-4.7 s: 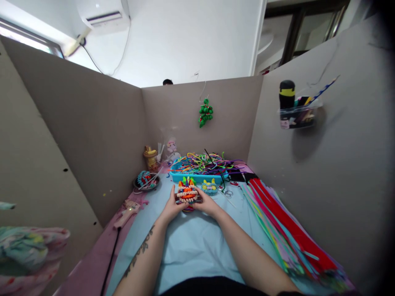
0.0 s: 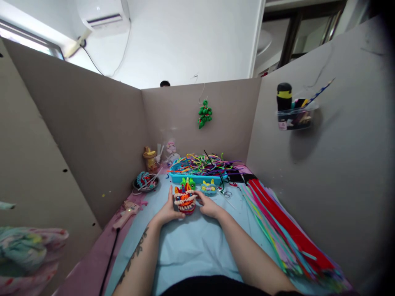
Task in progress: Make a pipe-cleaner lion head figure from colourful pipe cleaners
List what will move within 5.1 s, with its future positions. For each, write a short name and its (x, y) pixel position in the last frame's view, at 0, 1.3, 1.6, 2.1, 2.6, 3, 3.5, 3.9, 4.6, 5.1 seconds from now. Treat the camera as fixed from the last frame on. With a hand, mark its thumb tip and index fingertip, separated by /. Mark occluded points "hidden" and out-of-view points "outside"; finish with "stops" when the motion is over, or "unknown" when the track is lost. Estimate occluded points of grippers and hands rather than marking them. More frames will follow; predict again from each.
orange pipe-cleaner lion head: (185, 201) (186, 198) (187, 199) (184, 195) (176, 185) (170, 172) (163, 161) (161, 169) stops
left hand: (185, 214)/(170, 186) (183, 199)/(183, 187) (184, 196)/(186, 192) (190, 205)/(172, 186) (183, 196)/(164, 180) (159, 186)/(152, 182) (156, 194)/(155, 192) stops
right hand: (196, 211)/(189, 192) (190, 198)/(190, 188) (190, 198)/(189, 191) (193, 192)/(190, 188) (175, 177)/(176, 174) (174, 164)/(172, 168) (161, 155)/(164, 156) (162, 167)/(162, 166) (163, 169)/(160, 169) (161, 154)/(160, 156)

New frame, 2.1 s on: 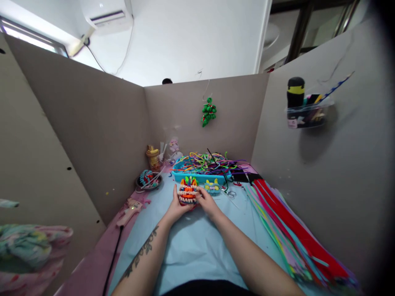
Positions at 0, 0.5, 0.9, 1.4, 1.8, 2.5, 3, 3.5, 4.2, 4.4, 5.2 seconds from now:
orange pipe-cleaner lion head: (187, 194) (179, 184) (174, 171) (166, 160) (164, 168) stops
mostly red pipe-cleaner bundle: (290, 222) (290, 222) (290, 222) (290, 222) (290, 222) (290, 222) (290, 222) (290, 222) (290, 222) (290, 222) (280, 213)
left hand: (194, 205)/(175, 185) (186, 195)/(167, 178) (162, 185)/(155, 181) (159, 192)/(158, 191) (159, 191)/(158, 189) (159, 191)/(158, 190) (158, 190)/(157, 188) (172, 187)/(169, 186) (176, 187)/(174, 187) (177, 188)/(175, 186) (180, 190)/(180, 186)
right hand: (196, 192)/(193, 188) (179, 176)/(179, 173) (177, 163)/(175, 167) (164, 153)/(167, 154) (165, 166)/(165, 164) (166, 168)/(163, 168) (164, 153)/(163, 154) (182, 174)/(180, 175) (188, 173)/(186, 171) (191, 170)/(186, 168) (278, 221)/(284, 203)

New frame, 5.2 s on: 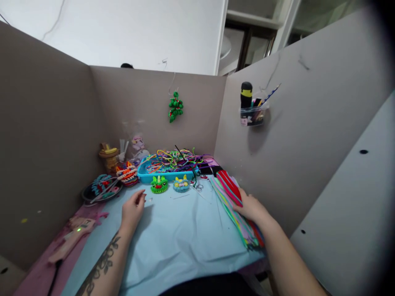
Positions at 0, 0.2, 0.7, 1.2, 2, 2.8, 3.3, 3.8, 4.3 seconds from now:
mostly red pipe-cleaner bundle: (235, 197) (253, 197) (184, 211) (180, 209) (179, 213) stops
green and yellow pipe-cleaner bundle: (233, 212) (233, 212) (231, 200) (244, 199) (194, 209) stops
pastel pipe-cleaner bundle: hidden hidden (259, 212) (252, 206) (244, 199) (255, 198) (264, 196) (257, 191) (234, 196)
left hand: (145, 196)/(145, 191) (150, 191)/(150, 187) (181, 194)/(185, 195) (175, 194)/(178, 194) (171, 194)/(177, 189) (172, 194)/(177, 189) (172, 194)/(177, 190) (172, 194)/(176, 189) (172, 194)/(177, 193)
right hand: (235, 206)/(239, 189) (247, 188)/(248, 178) (215, 200)/(217, 189) (249, 201)/(241, 197) (250, 210)/(250, 199) unknown

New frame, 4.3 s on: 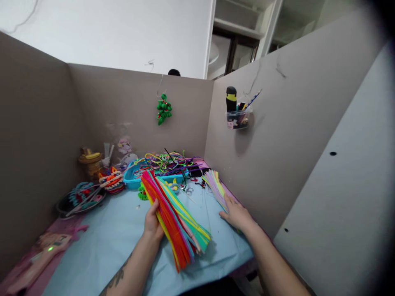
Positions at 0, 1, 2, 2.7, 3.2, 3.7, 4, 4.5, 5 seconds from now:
mostly red pipe-cleaner bundle: (167, 220) (166, 219) (166, 211) (153, 201) (156, 206) (142, 200) (138, 199) stops
green and yellow pipe-cleaner bundle: (186, 215) (231, 183) (237, 199) stops
left hand: (161, 202)/(166, 200) (154, 201)/(162, 194) (160, 202)/(159, 194) (157, 199)/(159, 194) (153, 199)/(159, 192) (144, 197)/(149, 190) (142, 200)/(146, 189) (143, 201)/(142, 188) (143, 200)/(141, 189)
right hand: (222, 212)/(226, 195) (236, 196)/(236, 187) (169, 218)/(168, 195) (166, 210)/(161, 198) (164, 215)/(164, 204) (172, 201)/(170, 200) (170, 209)/(169, 208) stops

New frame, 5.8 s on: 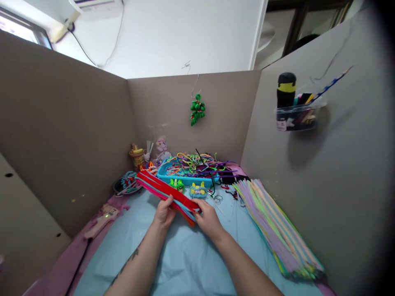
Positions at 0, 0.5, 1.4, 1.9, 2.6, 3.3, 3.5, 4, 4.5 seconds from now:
left hand: (174, 194)/(175, 190) (180, 203)/(180, 194) (183, 202)/(174, 189) (184, 204)/(176, 190) (185, 202)/(176, 189) (183, 202)/(177, 190) (183, 202)/(177, 190) (184, 202)/(178, 190) (184, 199)/(181, 189)
right hand: (195, 211)/(189, 201) (195, 203)/(195, 200) (190, 214)/(191, 202) (192, 212)/(191, 207) (194, 211)/(193, 204) (193, 214)/(194, 203) (193, 215)/(193, 204) (197, 216)/(191, 206) (193, 216)/(192, 204)

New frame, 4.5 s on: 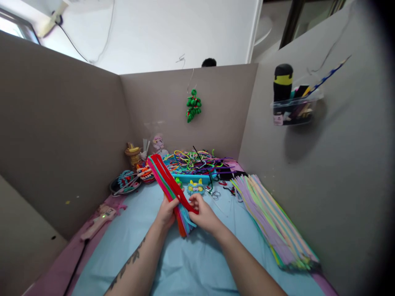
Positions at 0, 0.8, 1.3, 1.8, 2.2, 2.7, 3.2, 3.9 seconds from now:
mostly red pipe-cleaner bundle: (172, 194) (181, 196) (181, 197) (178, 194) stops
left hand: (181, 197)/(178, 187) (188, 207)/(187, 193) (186, 207)/(186, 193) (186, 206)/(183, 192) (187, 206)/(181, 190) (187, 209)/(183, 191) (183, 208)/(182, 191) (182, 207)/(184, 191)
right hand: (191, 214)/(190, 201) (196, 206)/(199, 198) (196, 205)/(197, 199) (194, 207)/(194, 200) (195, 204)/(193, 204) (189, 215)/(191, 209) unknown

